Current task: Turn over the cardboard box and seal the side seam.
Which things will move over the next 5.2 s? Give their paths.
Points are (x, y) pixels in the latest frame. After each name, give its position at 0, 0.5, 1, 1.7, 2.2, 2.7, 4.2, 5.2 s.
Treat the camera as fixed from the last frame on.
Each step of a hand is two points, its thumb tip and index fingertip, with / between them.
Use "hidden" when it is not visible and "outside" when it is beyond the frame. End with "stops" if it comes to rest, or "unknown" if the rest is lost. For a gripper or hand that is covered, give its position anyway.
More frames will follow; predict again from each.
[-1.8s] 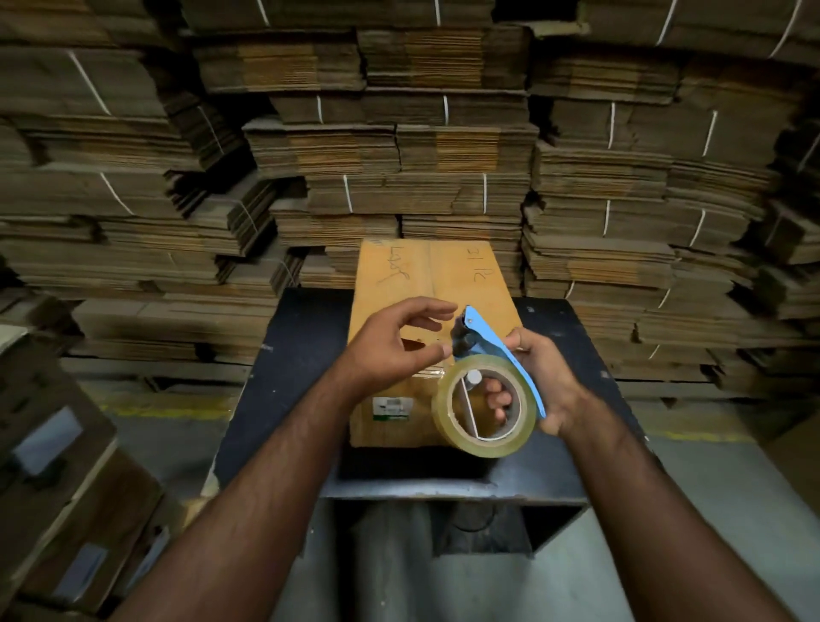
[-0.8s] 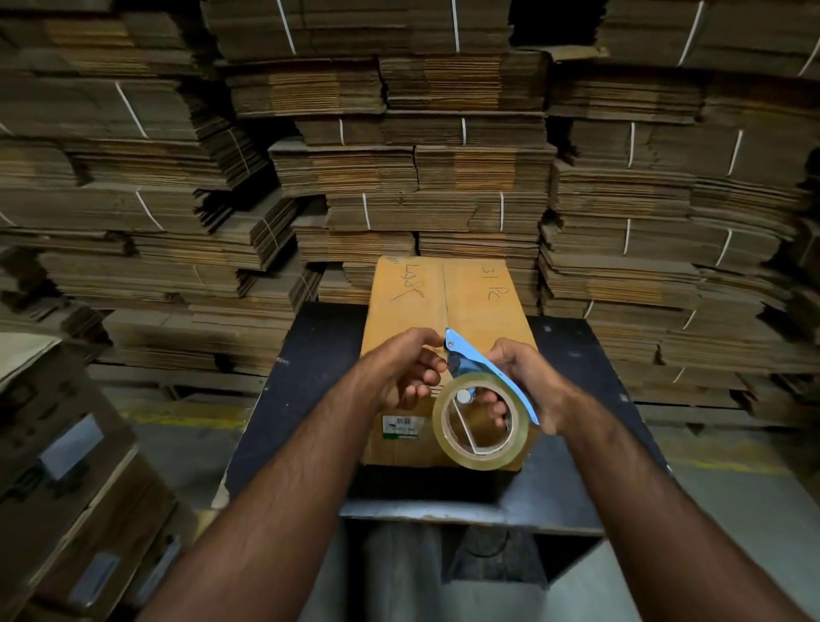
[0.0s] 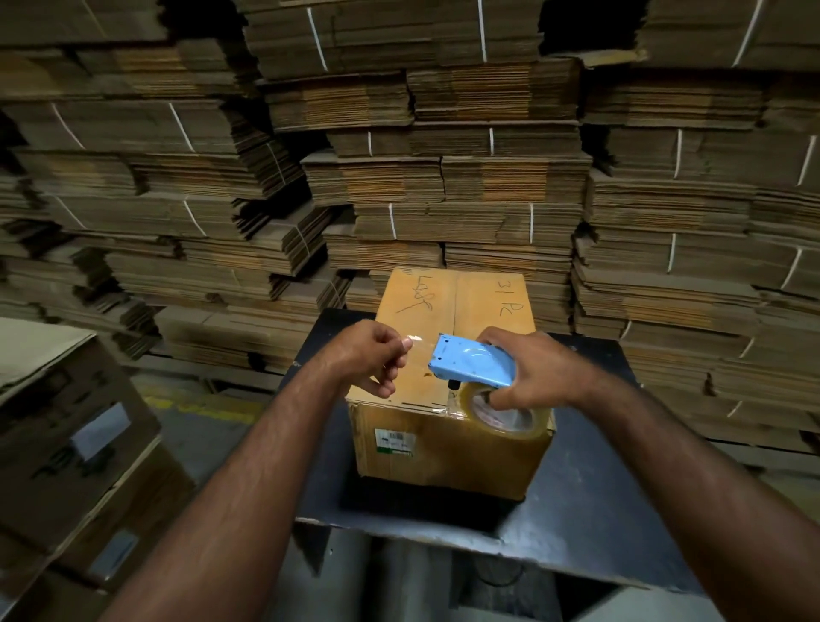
blue tape dispenser with clear tape roll: (491, 381) (427, 371) (415, 386) (401, 390) (407, 389) (434, 382) (529, 395) (590, 406)
left hand: (409, 338)/(406, 359) (323, 359)/(322, 383) (335, 383)/(330, 407) (330, 400)/(325, 409) (362, 428)/(343, 374) (359, 415)/(363, 383) (458, 439)/(445, 390) (459, 420)/(456, 398)
right hand: (483, 398)/(475, 349) (426, 391)/(415, 344) (426, 403)/(409, 366) (405, 407)/(401, 379) (406, 406)/(400, 373) (442, 398)/(419, 364) (507, 404)/(484, 376) (579, 422)/(542, 385)

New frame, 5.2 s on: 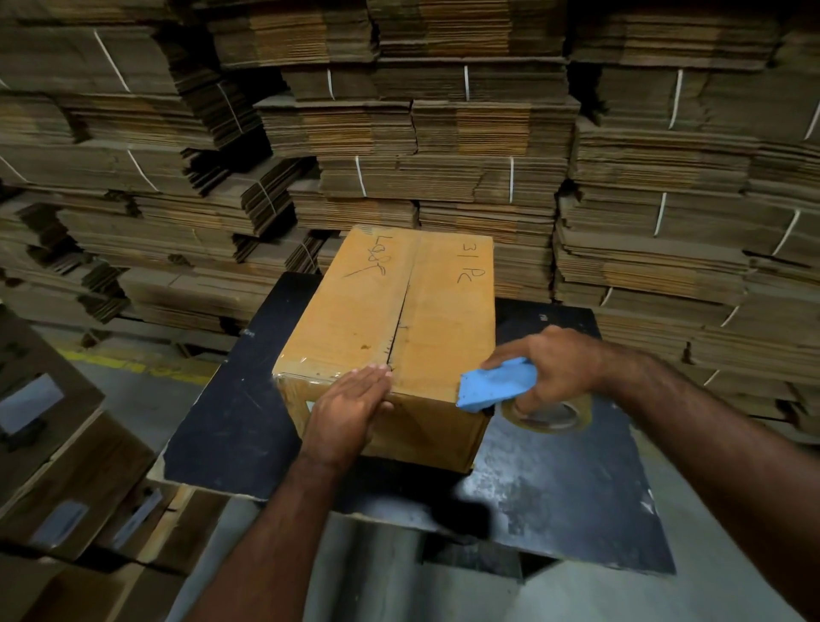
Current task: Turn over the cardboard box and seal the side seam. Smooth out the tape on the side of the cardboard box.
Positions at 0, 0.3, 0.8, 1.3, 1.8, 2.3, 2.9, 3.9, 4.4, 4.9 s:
blue tape dispenser with clear tape roll: (519, 392) (514, 396) (575, 411) (567, 417) (554, 419) (553, 452) (561, 483) (555, 488) stops
left hand: (390, 400)/(390, 376) (433, 432)/(436, 385) (433, 424)/(444, 387) (470, 454)/(491, 402) (466, 450)/(491, 407) (458, 448)/(487, 405) (471, 441)/(499, 394) (244, 379)/(277, 409) (270, 379)/(270, 388) (277, 366)/(278, 372)
right hand: (512, 407)/(480, 364) (506, 408)/(474, 367) (570, 423)/(539, 374) (559, 433)/(540, 382) (546, 426)/(527, 387) (538, 459)/(551, 430) (539, 507)/(545, 467) (322, 370)/(330, 350) (266, 368)/(287, 351) (288, 376)/(292, 353)

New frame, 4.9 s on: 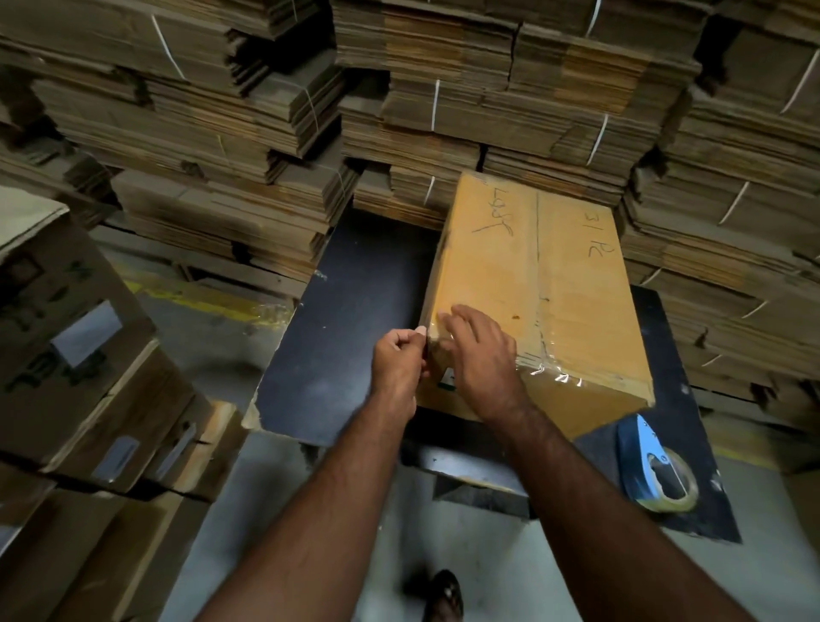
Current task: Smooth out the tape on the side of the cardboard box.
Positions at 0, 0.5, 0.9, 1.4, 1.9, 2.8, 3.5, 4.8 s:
left hand: (422, 329)/(421, 336) (424, 314)/(440, 313) (450, 332)/(444, 295) (457, 339)/(455, 296) (462, 340)/(461, 304) (482, 353)/(488, 322) (467, 383)/(513, 345) (567, 368)/(552, 346)
right hand: (447, 344)/(445, 319) (443, 345)/(442, 321) (475, 343)/(477, 313) (478, 346)/(487, 312) (480, 346)/(485, 313) (507, 360)/(519, 333) (534, 377)/(541, 350) (594, 371)/(592, 346)

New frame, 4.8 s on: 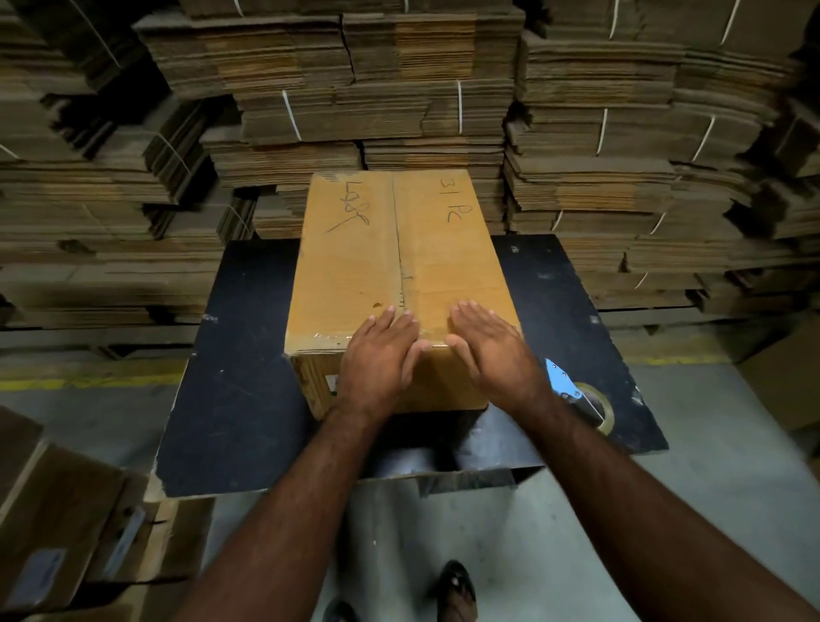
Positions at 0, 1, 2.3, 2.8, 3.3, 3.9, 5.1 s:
left hand: (422, 343)/(414, 324) (453, 363)/(461, 321) (456, 376)/(489, 325) (454, 378)/(480, 324) (469, 372)/(500, 329) (489, 372)/(501, 328) (371, 342)/(327, 306)
right hand: (450, 337)/(455, 312) (509, 363)/(511, 321) (514, 356)/(507, 321) (517, 344)/(510, 316) (548, 317)/(515, 323) (511, 347)/(523, 309) (499, 331)/(500, 299)

